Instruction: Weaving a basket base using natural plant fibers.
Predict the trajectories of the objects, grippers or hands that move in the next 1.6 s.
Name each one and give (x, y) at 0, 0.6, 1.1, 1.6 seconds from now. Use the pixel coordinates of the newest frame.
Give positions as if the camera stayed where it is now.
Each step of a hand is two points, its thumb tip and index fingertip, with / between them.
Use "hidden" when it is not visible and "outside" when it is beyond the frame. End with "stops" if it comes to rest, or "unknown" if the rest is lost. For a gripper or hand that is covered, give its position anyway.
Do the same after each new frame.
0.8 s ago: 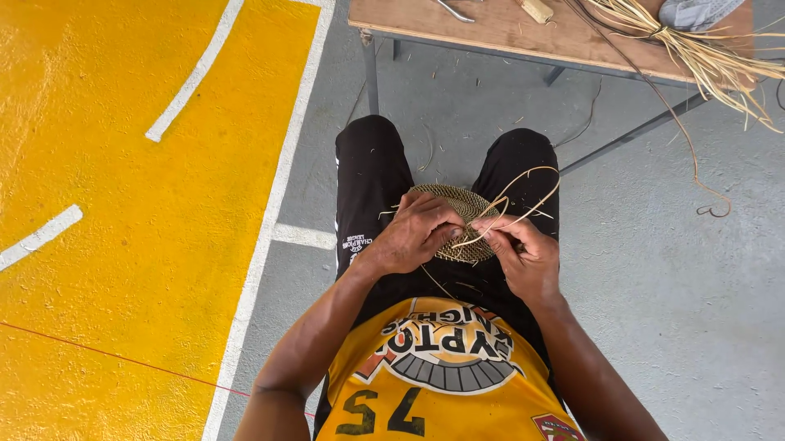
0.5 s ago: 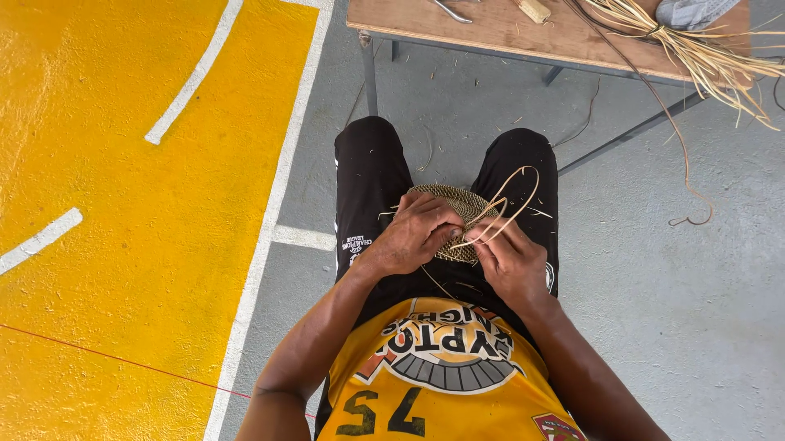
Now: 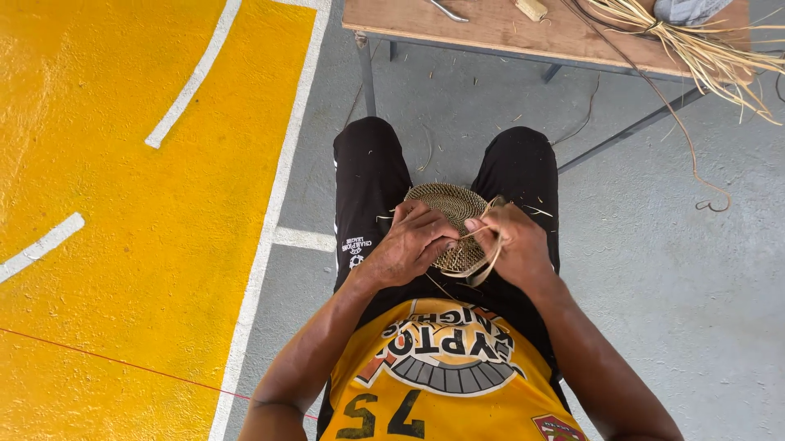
long plant fiber strand: (494, 249) (480, 227) (534, 222) (440, 98)
right hand: (475, 221)/(479, 225) (491, 200)/(504, 221) (577, 202)/(564, 199) (471, 249)/(473, 245)

